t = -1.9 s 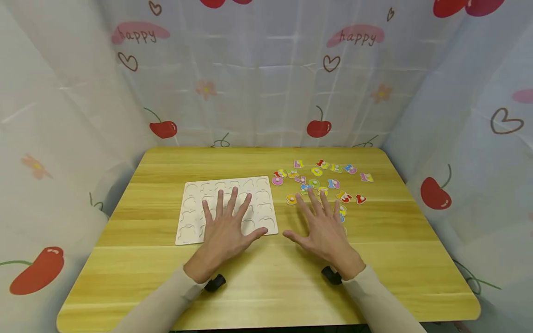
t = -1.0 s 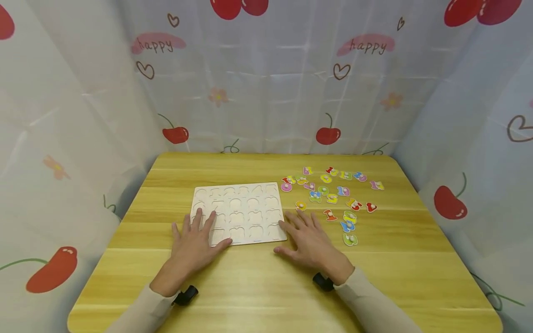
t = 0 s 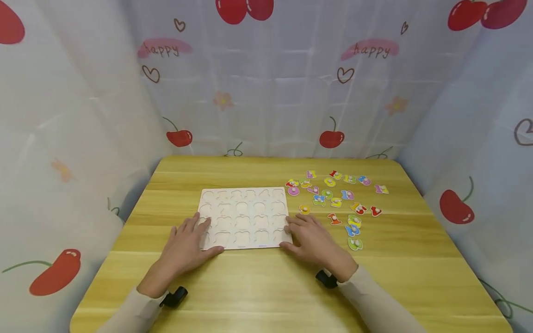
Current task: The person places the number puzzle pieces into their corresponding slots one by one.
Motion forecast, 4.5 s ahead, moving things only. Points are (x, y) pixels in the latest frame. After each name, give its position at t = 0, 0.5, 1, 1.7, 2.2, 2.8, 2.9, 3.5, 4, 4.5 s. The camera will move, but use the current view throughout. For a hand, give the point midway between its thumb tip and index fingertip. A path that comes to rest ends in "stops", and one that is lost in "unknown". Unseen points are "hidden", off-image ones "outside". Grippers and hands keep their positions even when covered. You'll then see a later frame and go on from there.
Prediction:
white number puzzle board: (244, 217) (243, 218) (250, 229) (256, 227) stops
pink number 0 piece: (293, 191) (293, 191) (292, 192) (241, 198) (219, 203) stops
left hand: (219, 234) (217, 236) (222, 249) (229, 249) (228, 248) (228, 248) (229, 248) (229, 248) (228, 247) (229, 243)
right hand: (287, 240) (295, 193) (295, 192) (243, 198) (218, 204) (218, 203) (220, 204) (229, 200) (281, 196) (327, 205)

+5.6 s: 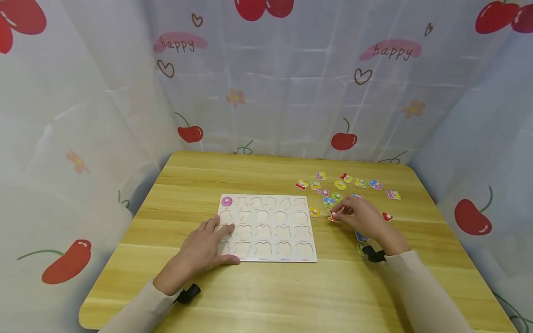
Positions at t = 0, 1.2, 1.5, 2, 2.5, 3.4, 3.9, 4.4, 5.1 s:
orange number 1 piece: (334, 216) (249, 203) (242, 203) stops
blue number 2 piece: (361, 238) (361, 238) (361, 238) (361, 238) (361, 238) (361, 238) (361, 238) (361, 234) (342, 222)
right hand: (335, 215) (249, 201) (242, 202) (244, 203) (261, 201) (341, 217) (361, 236) (363, 237) (344, 224)

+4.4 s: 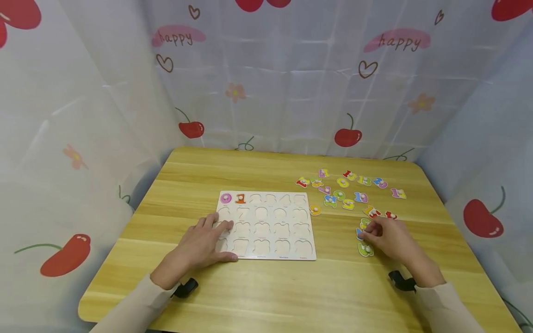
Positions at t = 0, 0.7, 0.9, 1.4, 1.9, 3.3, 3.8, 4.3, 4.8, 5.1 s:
blue number 2 piece: (361, 234) (342, 221) (326, 216) (284, 205) (258, 200) stops
right hand: (364, 237) (344, 223) (328, 216) (286, 205) (261, 200) (264, 200) (286, 206) (322, 217) (363, 241) (366, 250)

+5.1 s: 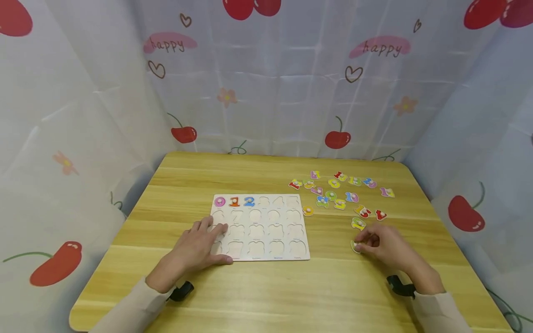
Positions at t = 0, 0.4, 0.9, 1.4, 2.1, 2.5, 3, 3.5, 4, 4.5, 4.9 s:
green number 3 piece: (356, 246) (355, 246) (349, 240) (313, 220) (271, 203) (264, 202) stops
right hand: (357, 247) (358, 247) (349, 240) (317, 218) (272, 204) (266, 201) (263, 201) (265, 201) (285, 197) (318, 195) (341, 199)

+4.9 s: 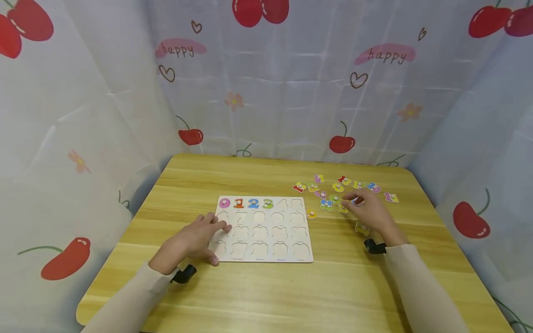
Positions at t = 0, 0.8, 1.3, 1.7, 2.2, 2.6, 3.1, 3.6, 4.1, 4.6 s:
red number 4 piece: (384, 219) (383, 219) (383, 218) (379, 213) (353, 204) (323, 201) (291, 200) (281, 204) stops
right hand: (345, 202) (379, 219) (384, 219) (379, 214) (353, 207) (324, 202) (291, 202) (282, 204) stops

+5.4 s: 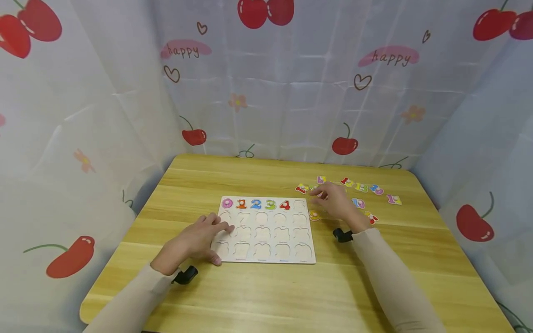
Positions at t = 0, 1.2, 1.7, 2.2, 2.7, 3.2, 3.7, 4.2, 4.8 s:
yellow number 5 piece: hidden (345, 211) (346, 212) (334, 207) (308, 203) (299, 206) stops
right hand: (313, 199) (346, 210) (346, 210) (336, 204) (310, 201) (299, 205) (300, 206) (303, 204) (314, 211)

